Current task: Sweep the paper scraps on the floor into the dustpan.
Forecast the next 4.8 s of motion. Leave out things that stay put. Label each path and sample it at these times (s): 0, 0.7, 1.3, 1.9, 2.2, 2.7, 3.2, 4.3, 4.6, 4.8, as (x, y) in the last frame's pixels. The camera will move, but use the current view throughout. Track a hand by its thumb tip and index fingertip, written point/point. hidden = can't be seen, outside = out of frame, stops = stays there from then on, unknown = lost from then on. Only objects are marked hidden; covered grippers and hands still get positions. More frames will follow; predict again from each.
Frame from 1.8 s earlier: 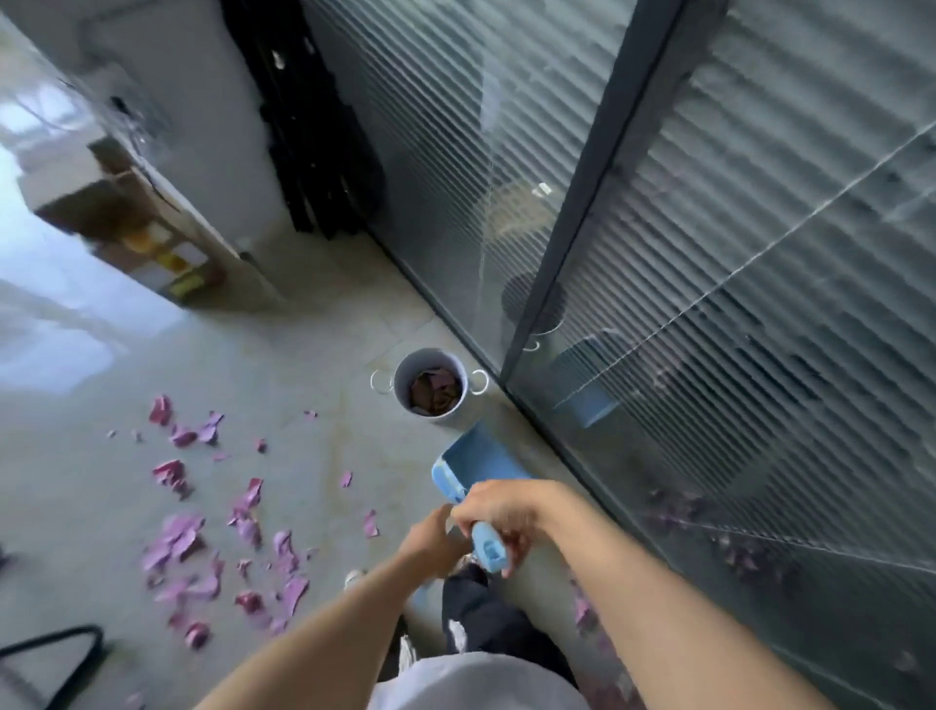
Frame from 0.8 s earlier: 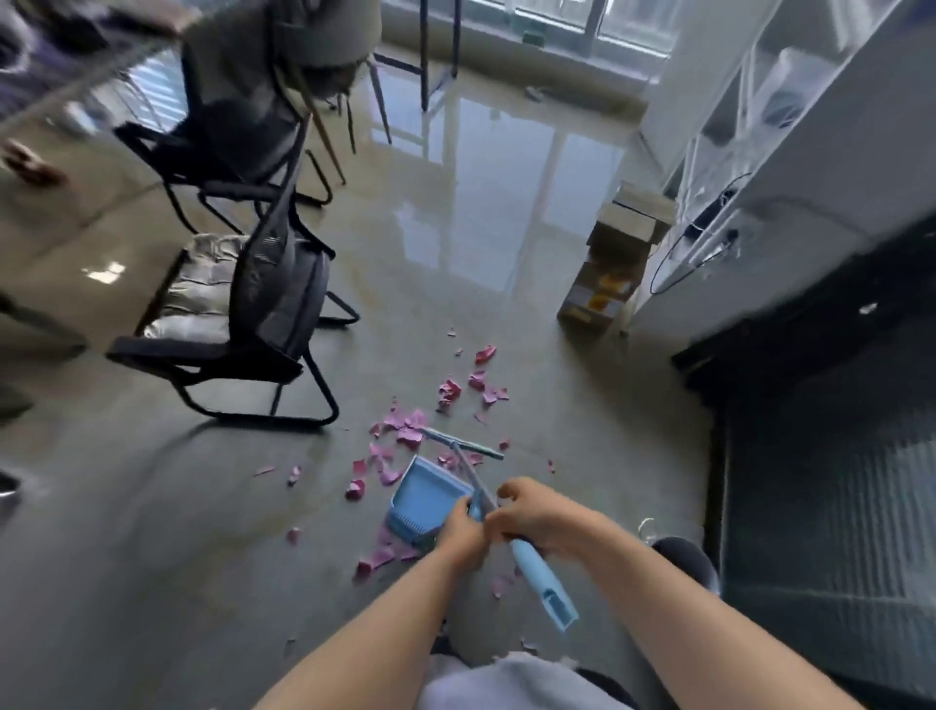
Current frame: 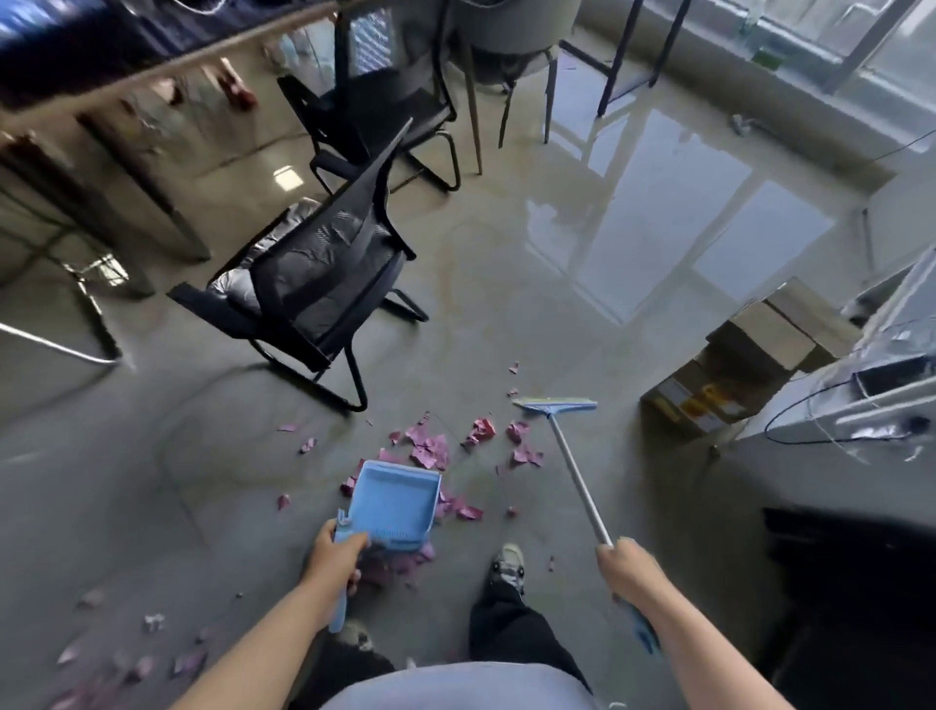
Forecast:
broom with metal shaft and blue grip: (579, 483) (599, 402) (554, 413) (450, 512) (447, 550) (597, 615) (526, 652) (303, 690) (279, 679) (272, 683)
blue long-handled dustpan: (393, 505) (425, 462) (419, 474) (318, 526) (305, 554) (370, 603) (333, 665) outside outside outside
pile of pink paper scraps: (461, 461) (461, 461) (461, 461) (427, 484) (413, 502) (432, 532) (432, 532) (313, 596) (307, 597) (308, 604)
left hand: (362, 545)/(359, 536) (393, 547)/(392, 530) (388, 547)/(386, 525) (300, 597)/(303, 567) (294, 626)/(296, 593) (338, 687)/(340, 652) outside outside outside outside
right hand: (610, 553)/(605, 564) (614, 442)/(616, 444) (594, 461)/(592, 462) (498, 575)/(505, 576) (503, 616)/(507, 622) outside/(632, 705) outside outside outside outside/(342, 703)

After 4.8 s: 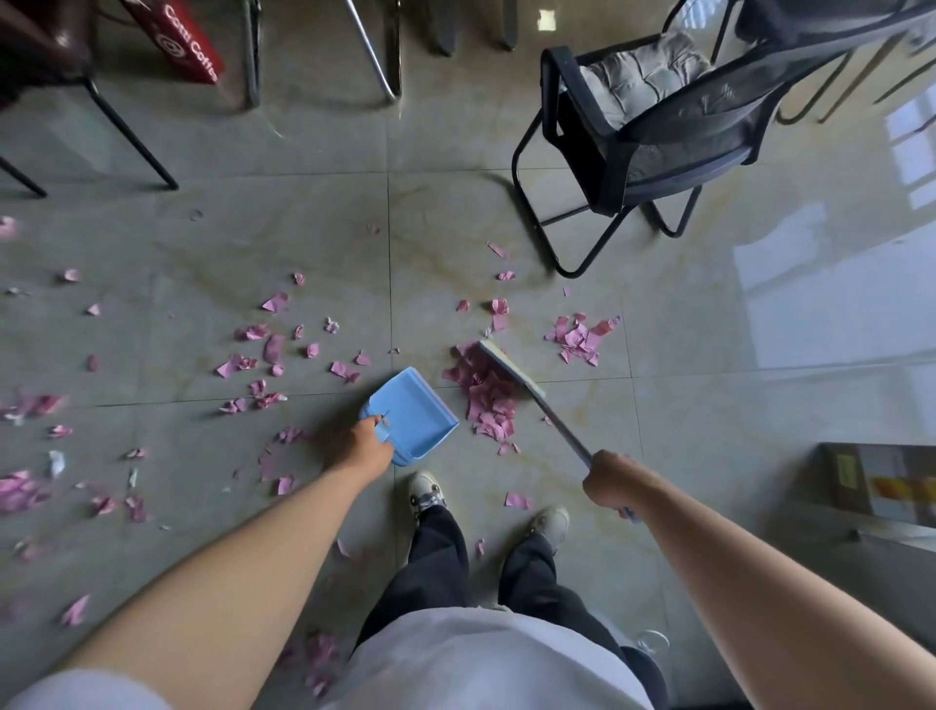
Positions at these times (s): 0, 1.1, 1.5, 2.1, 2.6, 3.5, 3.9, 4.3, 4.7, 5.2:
broom with metal shaft and blue grip: (556, 422) (589, 423) (603, 476) (524, 473) (550, 436) (540, 507) (594, 637) outside (494, 649) (424, 588)
blue long-handled dustpan: (409, 416) (426, 419) (447, 425) (454, 435) (439, 433) (397, 418) (478, 474) (517, 519) (454, 426) (434, 398)
pile of pink paper scraps: (488, 392) (498, 414) (496, 413) (444, 426) (437, 430) (405, 402) (454, 423) (490, 446) (462, 412) (452, 389)
left hand: (382, 442)/(384, 426) (390, 435)/(387, 431) (422, 432)/(415, 424) (421, 451)/(414, 443) (399, 451)/(396, 451) (357, 439)/(353, 436) (425, 488)/(414, 477) (453, 507)/(443, 497) (406, 413)/(409, 406) (382, 366)/(387, 365)
right hand: (608, 477)/(602, 474) (670, 498)/(646, 479) (654, 554)/(648, 551) (596, 547)/(576, 543) (601, 510)/(590, 504) (593, 606)/(584, 590) outside outside outside (364, 642)/(356, 648)

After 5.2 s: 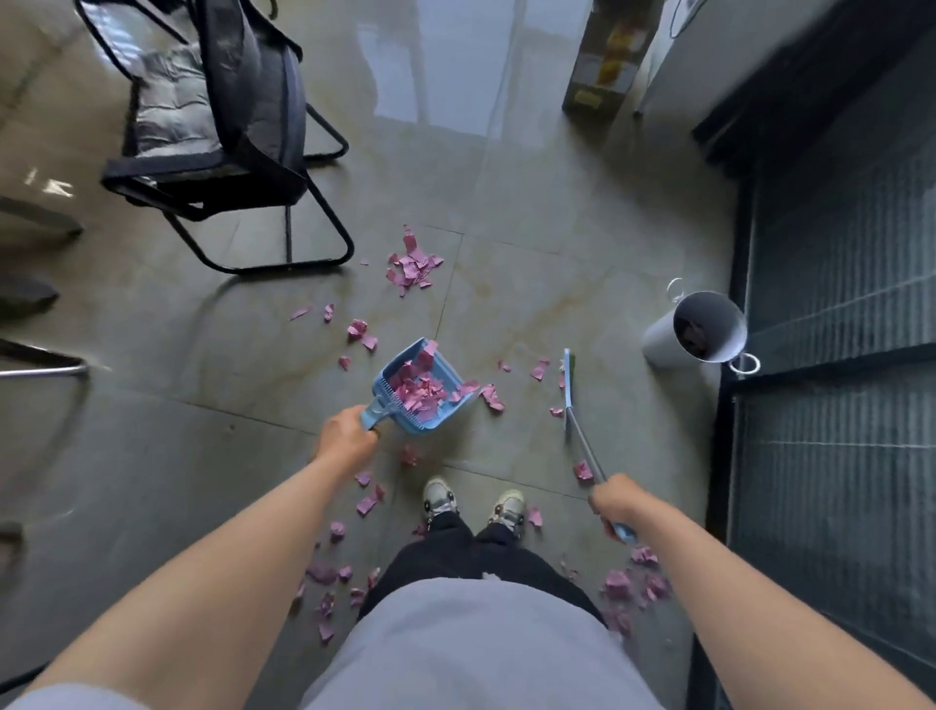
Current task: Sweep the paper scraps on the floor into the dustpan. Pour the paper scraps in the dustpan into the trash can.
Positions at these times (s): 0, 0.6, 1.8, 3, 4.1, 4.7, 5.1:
broom with metal shaft and blue grip: (581, 439) (505, 414) (568, 456) (761, 485) (749, 487) (755, 498) (748, 493)
blue long-handled dustpan: (420, 388) (419, 379) (473, 395) (855, 246) (881, 253) (887, 249) (887, 246)
pile of pink paper scraps: (420, 389) (433, 396) (482, 403) (674, 252) (718, 283) (716, 301) (698, 332)
left hand: (374, 427)/(374, 424) (376, 402)/(383, 402) (481, 368)/(474, 361) (870, 354)/(828, 342) (785, 418)/(769, 384) (739, 415)/(745, 383) (734, 415)/(742, 384)
right hand: (611, 504)/(613, 508) (514, 491)/(515, 495) (578, 547)/(568, 561) (745, 563)/(747, 563) (729, 561)/(724, 562) (735, 573)/(721, 569) (729, 567)/(717, 565)

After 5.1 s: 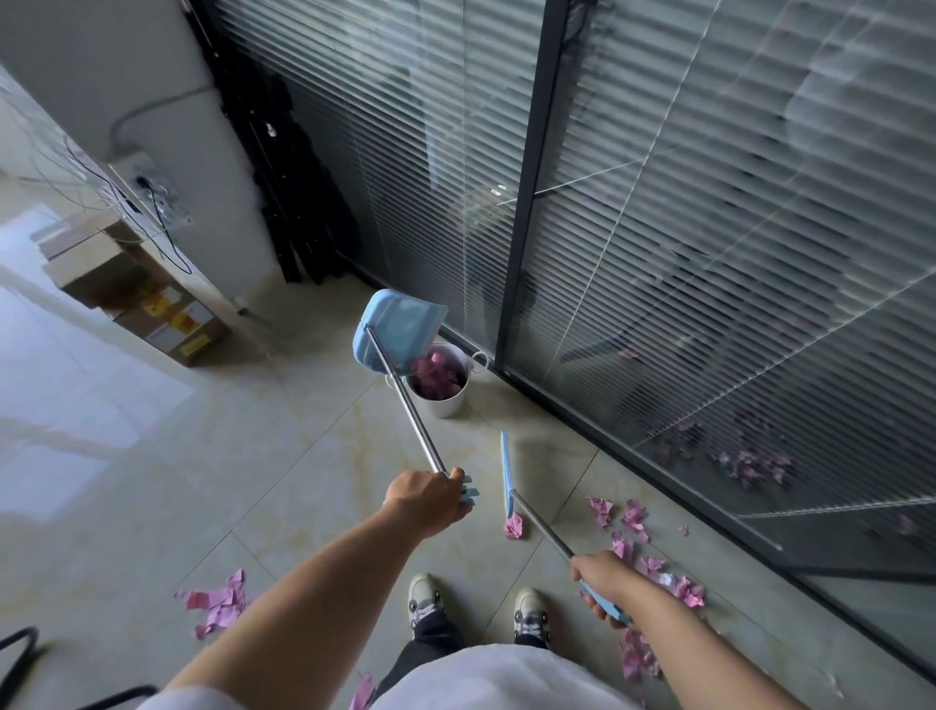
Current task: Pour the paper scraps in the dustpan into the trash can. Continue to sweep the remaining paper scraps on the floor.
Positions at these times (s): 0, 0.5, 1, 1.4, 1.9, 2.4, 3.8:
broom with metal shaft and blue grip: (535, 518) (533, 520) (534, 518) (492, 539) (340, 599) (173, 656) outside
blue long-handled dustpan: (396, 331) (408, 317) (375, 369) (310, 490) (139, 704) outside outside
pile of pink paper scraps: (218, 602) (218, 602) (218, 602) (218, 602) (218, 602) (218, 602) outside
left hand: (469, 498)/(452, 467) (462, 517)/(454, 486) (484, 490)/(456, 475) (382, 543)/(364, 517) (198, 693)/(188, 686) outside outside
right hand: (584, 578)/(579, 588) (579, 579)/(577, 587) (589, 567)/(579, 577) (543, 571)/(546, 578) (409, 605)/(406, 620) (240, 636)/(248, 632) outside

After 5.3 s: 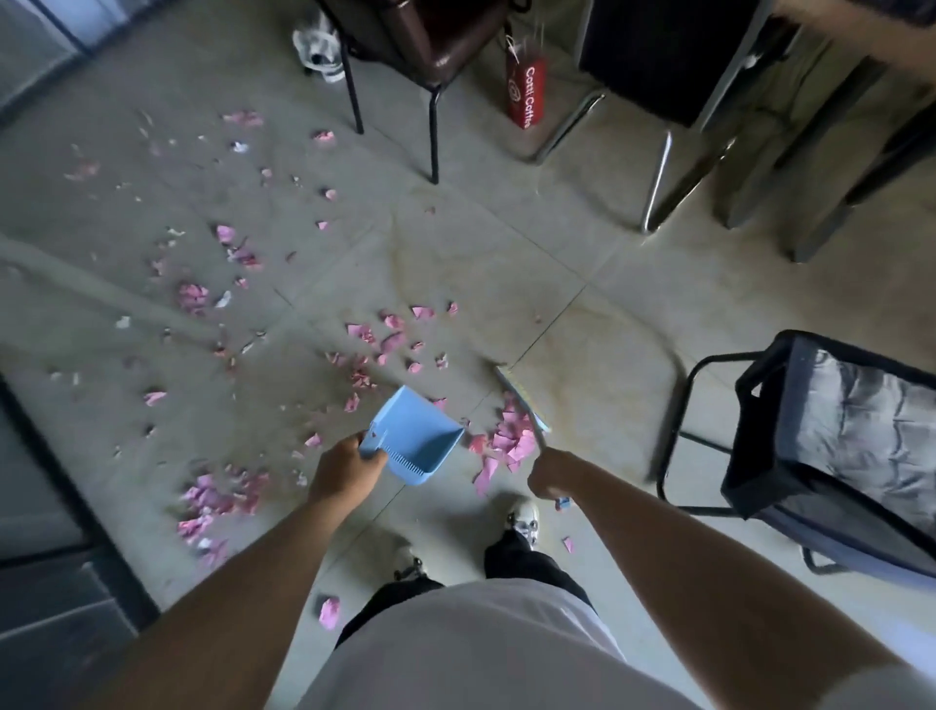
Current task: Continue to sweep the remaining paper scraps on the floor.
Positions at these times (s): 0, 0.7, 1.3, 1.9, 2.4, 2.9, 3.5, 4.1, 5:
broom with metal shaft and blue grip: (538, 433) (423, 538) (519, 622) (421, 607) (314, 590) (261, 556) (235, 696) (256, 649) (306, 507)
blue long-handled dustpan: (414, 435) (292, 574) (297, 570) (279, 585) (230, 607) (173, 598) outside outside (203, 695)
pile of pink paper scraps: (505, 439) (348, 555) (349, 575) (349, 575) (309, 531) (334, 500) stops
left hand: (379, 454)/(380, 454) (262, 589)/(269, 575) (270, 594)/(275, 590) (249, 614)/(250, 608) (204, 627)/(210, 623) (112, 652)/(141, 658) outside outside outside
right hand: (547, 488)/(550, 505) (464, 605)/(475, 593) (530, 682)/(524, 686) (435, 641)/(433, 640) (348, 635)/(349, 634) (323, 576)/(331, 573) (306, 646)/(320, 639) (325, 598)/(319, 612) (372, 492)/(372, 497)

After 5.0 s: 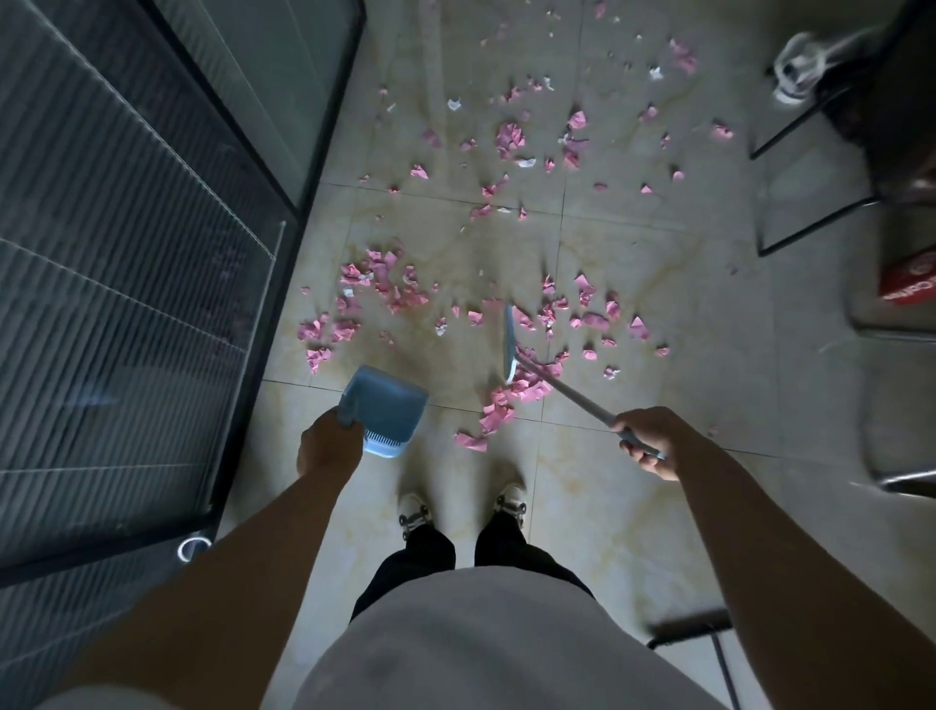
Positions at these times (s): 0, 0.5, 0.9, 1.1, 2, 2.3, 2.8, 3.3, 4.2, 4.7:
broom with metal shaft and blue grip: (562, 386) (618, 400) (562, 427) (537, 440) (430, 521) (451, 508) (464, 496) (472, 494) (408, 535) (427, 498)
blue long-handled dustpan: (383, 410) (408, 441) (422, 477) (413, 480) (365, 498) (373, 496) (371, 505) (373, 507) (351, 529) (355, 535)
pile of pink paper scraps: (512, 394) (512, 394) (509, 402) (487, 413) (392, 475) (398, 473) (396, 479) (394, 484) (372, 507) (374, 511)
left hand: (350, 420)/(353, 431) (378, 448)/(379, 455) (387, 476)/(385, 479) (378, 481)/(377, 483) (352, 515)/(348, 506) (357, 517)/(354, 507) (353, 526)/(350, 518) (359, 524)/(354, 517) (333, 544)/(329, 537) (322, 551)/(316, 550)
right hand: (618, 433)/(619, 438) (642, 461)/(638, 461) (606, 491)/(603, 490) (587, 503)/(584, 503) (499, 579)/(498, 584) (522, 568)/(517, 570) (513, 554)/(517, 553) (549, 534)/(543, 543) (482, 556)/(481, 564) (492, 527)/(492, 533)

